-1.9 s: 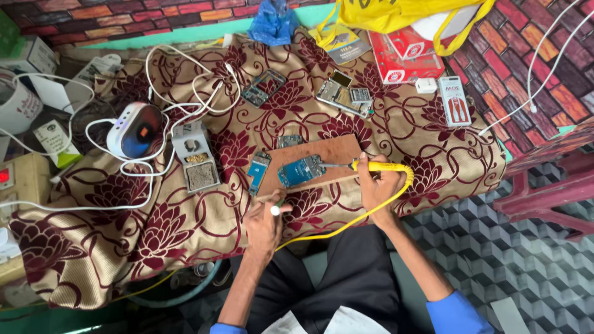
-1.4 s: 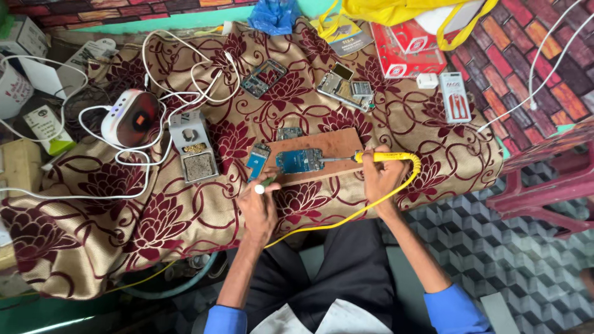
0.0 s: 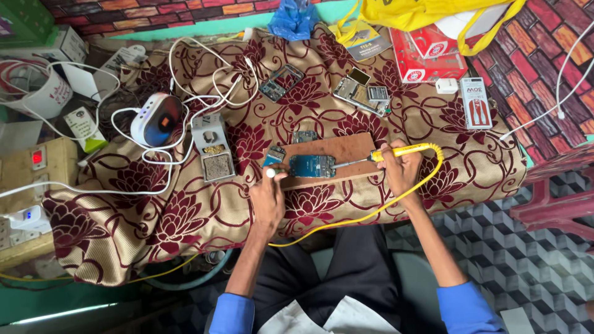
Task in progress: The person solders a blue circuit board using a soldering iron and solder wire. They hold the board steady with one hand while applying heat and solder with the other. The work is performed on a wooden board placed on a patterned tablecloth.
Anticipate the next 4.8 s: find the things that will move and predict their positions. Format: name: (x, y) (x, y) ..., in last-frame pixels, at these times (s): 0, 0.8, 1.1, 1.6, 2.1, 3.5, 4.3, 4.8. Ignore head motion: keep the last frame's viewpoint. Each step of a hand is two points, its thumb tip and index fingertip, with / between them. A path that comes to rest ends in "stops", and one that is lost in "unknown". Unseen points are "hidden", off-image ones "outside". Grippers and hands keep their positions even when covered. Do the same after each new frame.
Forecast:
yellow soldering iron: (384, 154) (401, 155) (390, 158) stops
green screwdriver with white cap: (275, 172) (274, 188) (275, 188) (277, 191) (278, 192) (279, 192) (281, 195) (283, 195)
left hand: (273, 174)/(280, 166) (272, 189)/(278, 177) (277, 183)/(280, 177) (277, 187)/(281, 177) (276, 187)/(282, 178) (278, 190)/(282, 178) stops
right hand: (384, 146)/(383, 158) (415, 146)/(401, 152) (404, 150)/(389, 155) (409, 151)/(393, 156) (401, 149)/(388, 156) stops

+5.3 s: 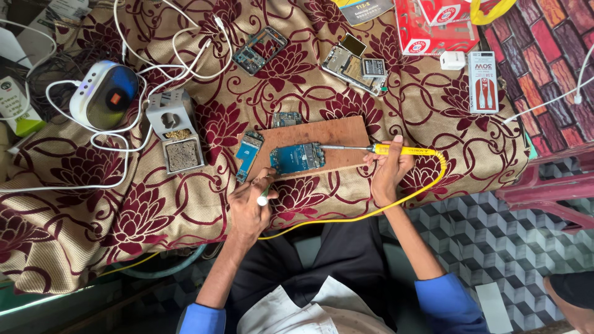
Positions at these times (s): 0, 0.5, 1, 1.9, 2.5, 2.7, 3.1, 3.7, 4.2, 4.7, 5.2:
yellow soldering iron: (384, 149) (386, 149) (384, 147) (382, 149) (382, 149) (383, 152) (380, 152) (363, 165) (363, 170) (355, 175) (353, 176)
left hand: (263, 187)/(267, 179) (259, 192)/(267, 178) (262, 190)/(268, 178) (262, 189)/(269, 181) (262, 191)/(271, 176) (261, 191)/(268, 173) (264, 190)/(268, 173) (274, 198)/(276, 184) (275, 193)/(274, 182) stops
right hand: (400, 139)/(382, 145) (400, 139)/(384, 144) (397, 139)/(383, 146) (396, 140)/(381, 146) (394, 139)/(378, 147) (397, 140)/(382, 146) (390, 142)/(380, 149) (363, 165)/(366, 159) (359, 171)/(363, 163) (349, 176)/(356, 167) (349, 172)/(355, 169)

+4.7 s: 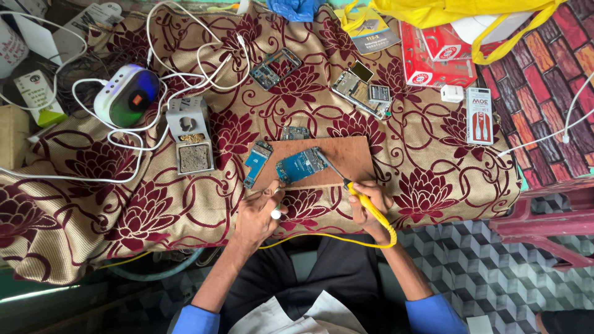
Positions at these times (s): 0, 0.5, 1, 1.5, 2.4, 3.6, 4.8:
yellow soldering iron: (357, 193) (355, 193) (366, 184) (363, 187) (362, 187) (360, 186) (338, 138)
green screwdriver with white cap: (277, 209) (277, 207) (277, 209) (279, 209) (280, 210) (281, 209) (267, 200)
left hand: (279, 205)/(279, 196) (278, 204)/(280, 194) (276, 208)/(281, 193) (284, 206)/(281, 198) (289, 206)/(281, 197) (286, 207)/(282, 196) (266, 197)/(274, 188)
right hand: (352, 194)/(359, 185) (352, 190)/(357, 187) (367, 178)/(372, 189) (366, 177)/(371, 189) (364, 179)/(367, 188) (363, 178)/(369, 191) (333, 133)/(350, 138)

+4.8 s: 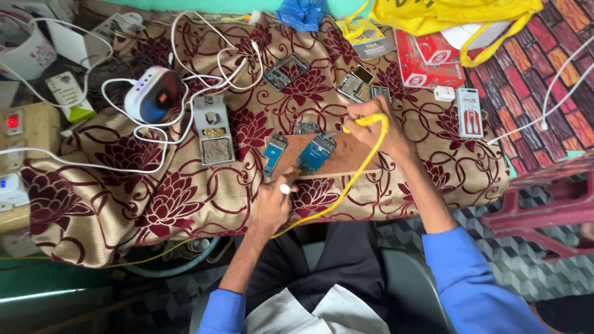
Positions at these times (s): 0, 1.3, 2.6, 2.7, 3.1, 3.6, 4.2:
yellow soldering iron: (354, 125) (400, 162) (392, 169) (393, 169) (389, 159) (387, 158) (389, 165)
green screwdriver with white cap: (289, 185) (279, 190) (279, 179) (279, 177) (294, 168) (292, 178) (291, 182)
left hand: (287, 182)/(295, 173) (277, 194)/(284, 180) (278, 184)/(284, 170) (276, 179)/(285, 168) (288, 175)/(298, 157) (287, 183)/(300, 165) (285, 182)/(296, 164)
right hand: (349, 121)/(364, 124) (403, 153)/(399, 164) (391, 173)/(393, 166) (396, 170)/(394, 163) (400, 156)/(392, 159) (396, 158)/(389, 157) (399, 164)/(391, 161)

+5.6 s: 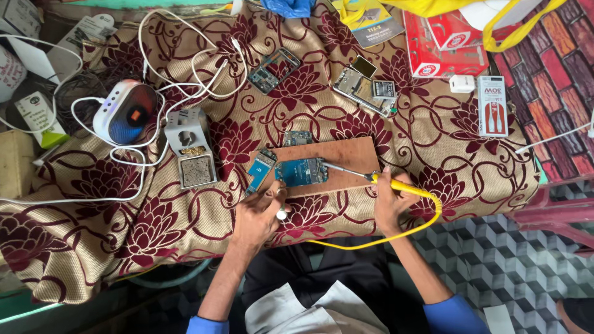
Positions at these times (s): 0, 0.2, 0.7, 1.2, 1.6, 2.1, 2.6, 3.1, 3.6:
yellow soldering iron: (382, 181) (381, 180) (372, 183) (364, 191) (361, 196) (368, 181) (373, 181) (376, 189) (377, 186)
left hand: (277, 204)/(282, 193) (275, 209)/(282, 195) (274, 206)/(283, 192) (278, 210)/(283, 192) (283, 207)/(284, 196) (276, 210)/(284, 197) (288, 208)/(285, 196) (286, 206)/(287, 193) (280, 209)/(286, 192)
right hand: (384, 172)/(385, 188) (383, 170)/(383, 189) (371, 177)/(374, 186) (362, 182)/(375, 196) (361, 187)/(370, 201) (370, 175)/(375, 191) (381, 177)/(375, 185) (379, 181)/(380, 187) (382, 179)/(384, 177)

